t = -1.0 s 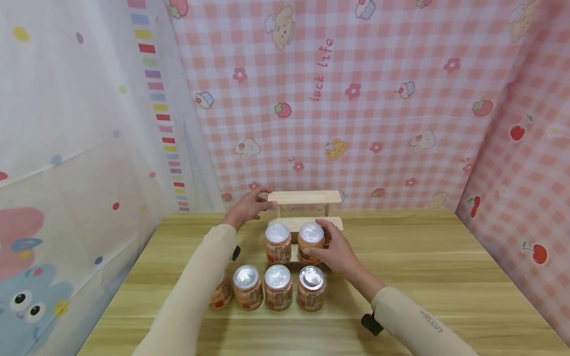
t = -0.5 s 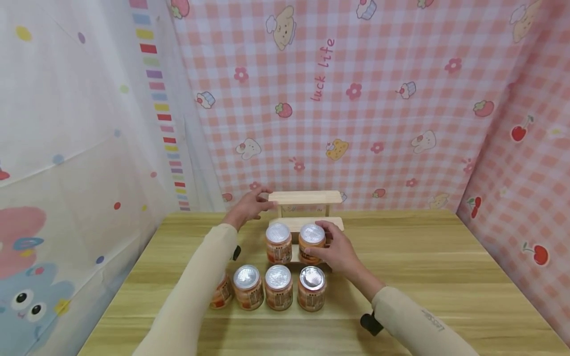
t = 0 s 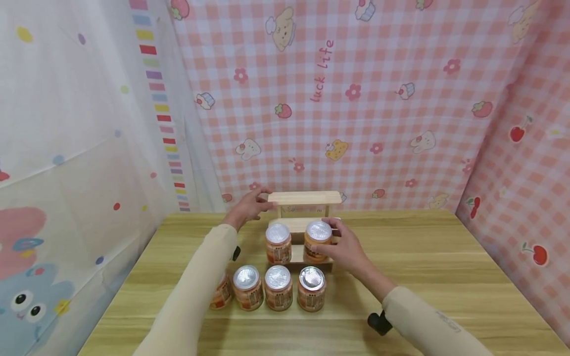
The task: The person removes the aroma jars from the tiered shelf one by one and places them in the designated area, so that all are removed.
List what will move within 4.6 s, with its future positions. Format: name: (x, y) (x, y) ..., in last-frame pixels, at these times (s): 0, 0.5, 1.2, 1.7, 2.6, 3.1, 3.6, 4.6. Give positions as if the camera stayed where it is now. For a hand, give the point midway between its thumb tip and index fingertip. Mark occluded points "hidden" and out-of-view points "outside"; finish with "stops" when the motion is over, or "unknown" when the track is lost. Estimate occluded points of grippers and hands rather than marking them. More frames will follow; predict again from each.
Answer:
orange aroma jar with silver lid: (318, 241) (322, 238) (339, 248) (347, 261) (345, 284) stops
right hand: (314, 230) (319, 227) (335, 236) (342, 249) (341, 271) (340, 263) (328, 240) (284, 229)

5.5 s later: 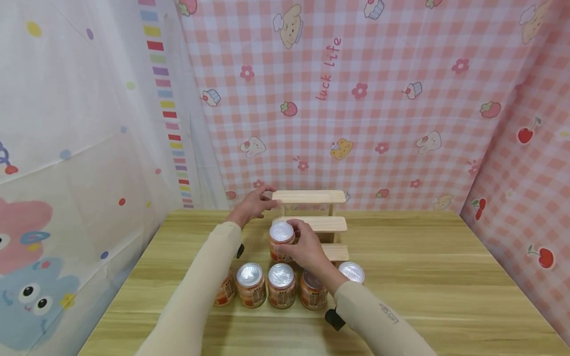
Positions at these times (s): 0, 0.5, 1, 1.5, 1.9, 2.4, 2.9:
orange aroma jar with silver lid: (282, 242) (285, 239) (305, 226) (337, 219) (355, 222) (372, 237) (379, 252)
right hand: (280, 232) (284, 229) (304, 216) (337, 208) (353, 212) (370, 226) (377, 241)

